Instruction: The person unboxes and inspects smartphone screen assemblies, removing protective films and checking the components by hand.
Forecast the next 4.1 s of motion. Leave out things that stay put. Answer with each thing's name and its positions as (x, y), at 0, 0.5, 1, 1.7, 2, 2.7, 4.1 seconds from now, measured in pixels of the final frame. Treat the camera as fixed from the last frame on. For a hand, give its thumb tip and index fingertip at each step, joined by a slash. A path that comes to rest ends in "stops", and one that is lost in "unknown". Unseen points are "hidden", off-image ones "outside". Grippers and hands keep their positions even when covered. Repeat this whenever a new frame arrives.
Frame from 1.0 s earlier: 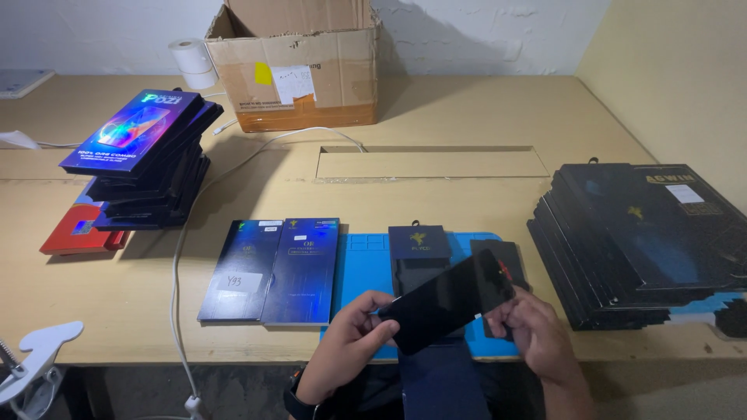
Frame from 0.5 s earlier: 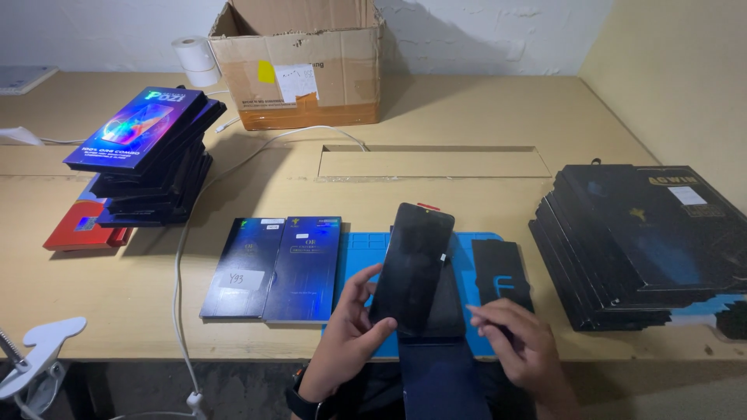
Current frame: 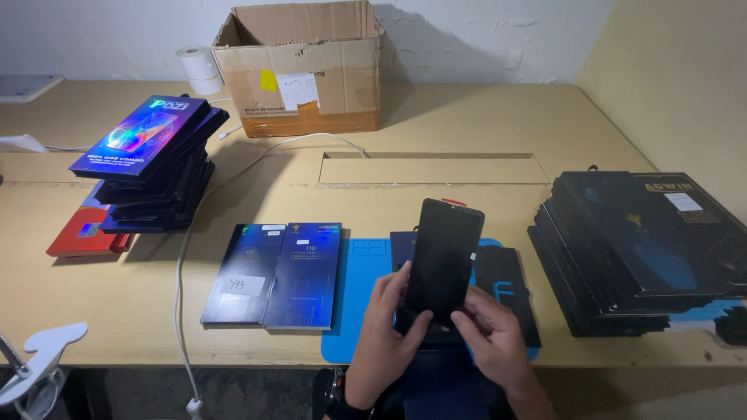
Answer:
smartphone screen assembly: (444, 262) (408, 274) (423, 280) (447, 300) (447, 301) (452, 305) (434, 290)
left hand: (428, 310)/(412, 261) (420, 313)/(420, 267) (409, 323)/(422, 287) (429, 344)/(446, 307) (428, 346)/(448, 308) (433, 351)/(450, 312) (410, 327)/(421, 282)
right hand: (453, 313)/(443, 288) (428, 344)/(423, 297) (456, 318)/(452, 288) (460, 317)/(459, 304) (460, 317)/(458, 297) (467, 309)/(465, 308) (474, 308)/(469, 307)

